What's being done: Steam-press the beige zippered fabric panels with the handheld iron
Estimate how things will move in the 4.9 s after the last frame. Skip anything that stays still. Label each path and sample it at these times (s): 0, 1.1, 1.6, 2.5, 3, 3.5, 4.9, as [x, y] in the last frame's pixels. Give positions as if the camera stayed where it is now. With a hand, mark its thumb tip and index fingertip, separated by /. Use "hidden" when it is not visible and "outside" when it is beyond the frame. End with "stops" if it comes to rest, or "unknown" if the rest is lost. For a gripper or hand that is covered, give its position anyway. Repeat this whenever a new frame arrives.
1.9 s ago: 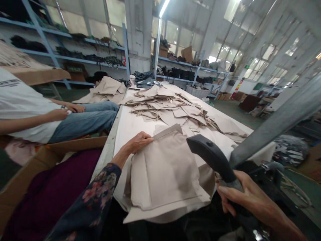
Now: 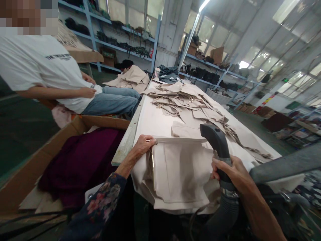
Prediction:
black handheld iron with hose: [218, 143] [222, 159] [217, 163] [195, 151] [247, 161] [248, 188] [222, 167]
beige zippered fabric panel: [181, 173] hidden hidden [99, 153] [99, 153] [99, 153] hidden
beige zippered fabric panel: [186, 131] [186, 131] [186, 131] [200, 141] [203, 153] [200, 153] [185, 141]
right hand: [211, 158]/[215, 169] [217, 174]/[222, 184] [215, 183]/[219, 190] [193, 163]/[196, 169] [246, 177]/[250, 187] [253, 213]/[258, 223] [227, 189]/[231, 196]

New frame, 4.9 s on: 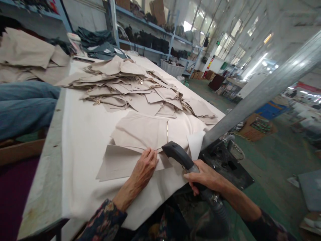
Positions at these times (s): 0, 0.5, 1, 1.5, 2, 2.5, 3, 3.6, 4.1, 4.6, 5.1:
black handheld iron with hose: [180, 155] [168, 147] [170, 154] [172, 145] [162, 136] [148, 125] [155, 122] [178, 135] [201, 176] [202, 167] [197, 165]
beige zippered fabric panel: [136, 144] [134, 146] [134, 146] [133, 146] [133, 162] [131, 163] [132, 163] [134, 164] [133, 165] [131, 166] [136, 170]
left hand: [157, 160]/[160, 157] [153, 162]/[157, 156] [153, 162]/[157, 157] [153, 150]/[158, 148] [151, 156]/[155, 157] [153, 155]/[156, 157] [153, 157]/[155, 157] [154, 155]/[155, 157] [156, 155]/[155, 156] [156, 155]/[155, 156] [162, 171]/[158, 154]
right hand: [186, 176]/[189, 181] [169, 163]/[174, 170] [174, 172]/[179, 177] [174, 160]/[179, 166] [166, 152]/[170, 157] [147, 133]/[152, 136] [155, 130]/[159, 132] [181, 148]/[186, 154] [209, 205]/[212, 209] [207, 193]/[212, 198] [201, 189]/[204, 194]

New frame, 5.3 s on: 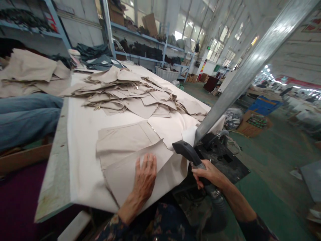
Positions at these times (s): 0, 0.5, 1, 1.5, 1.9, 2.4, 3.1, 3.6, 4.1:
black handheld iron with hose: [189, 153] [179, 150] [161, 135] [154, 144] [177, 131] [167, 147] [164, 153] [166, 142] [146, 144]
beige zippered fabric panel: [133, 159] [128, 150] [125, 152] [124, 152] [121, 149] [122, 170] [128, 167] [138, 146] [142, 156]
left hand: [154, 171]/[157, 159] [140, 146]/[140, 153] [137, 149]/[140, 154] [138, 148]/[142, 152] [103, 126]/[115, 125] [93, 171]/[92, 174] [124, 126]/[128, 129] [117, 112]/[117, 117] [120, 131]/[114, 139]
right hand: [193, 171]/[196, 174] [184, 173]/[188, 176] [163, 155]/[167, 155] [160, 167]/[162, 167] [178, 155]/[183, 160] [171, 168]/[175, 171] [170, 176]/[172, 175] [172, 168]/[173, 168] [154, 168]/[156, 166]

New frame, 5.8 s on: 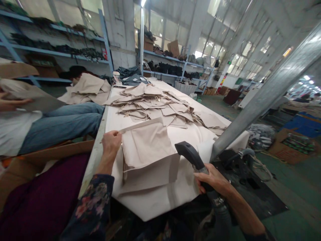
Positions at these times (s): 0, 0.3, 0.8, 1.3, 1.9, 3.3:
black handheld iron with hose: [191, 155] [193, 157] [199, 153] [187, 158] [184, 147] [179, 157]
beige zippered fabric panel: [148, 153] [148, 150] [138, 133] [143, 140] stops
left hand: [124, 133]/[123, 133] [163, 161]/[161, 157] [154, 137]/[157, 135] [160, 156]/[163, 155] [161, 157]/[162, 159] [149, 137]/[145, 143]
right hand: [194, 175]/[199, 182] [195, 176]/[200, 183] [202, 174]/[208, 185] [190, 176]/[194, 180] [182, 159]/[186, 165] [183, 176]/[185, 177]

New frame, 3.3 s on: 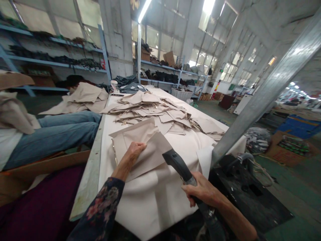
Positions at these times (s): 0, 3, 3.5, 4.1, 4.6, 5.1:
black handheld iron with hose: [179, 165] hidden hidden [193, 163] [174, 157] [173, 144]
beige zippered fabric panel: [140, 149] [56, 174] stops
beige zippered fabric panel: [168, 127] [160, 127] [163, 129] [174, 140] [171, 140] [169, 138]
bunch of beige zippered panels: [131, 118] [131, 120] [130, 122] [129, 140] [125, 141] [125, 141]
left hand: [148, 146]/[143, 152] [150, 118]/[149, 118] [153, 127]/[152, 127] [156, 154]/[157, 155] [150, 149]/[153, 149] [149, 149]/[153, 149]

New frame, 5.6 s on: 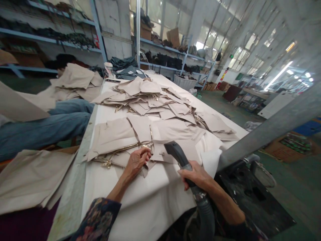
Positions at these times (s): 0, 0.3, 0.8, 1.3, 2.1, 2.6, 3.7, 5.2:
black handheld iron with hose: [179, 155] [188, 152] [191, 154] [197, 160] [197, 159] [194, 170] [202, 165] [216, 136]
beige zippered fabric panel: [173, 139] [172, 139] [173, 140] [177, 139] [181, 138] [183, 138] hidden [194, 155]
left hand: [148, 154]/[151, 153] [153, 143]/[155, 141] [157, 141]/[156, 143] [166, 135]/[163, 140] unknown
right hand: [179, 172]/[183, 178] [189, 169]/[193, 175] [193, 172]/[196, 176] [199, 182]/[202, 189] [199, 183]/[201, 187] [200, 198]/[201, 198] [203, 189]/[206, 192] [214, 158]/[218, 167]

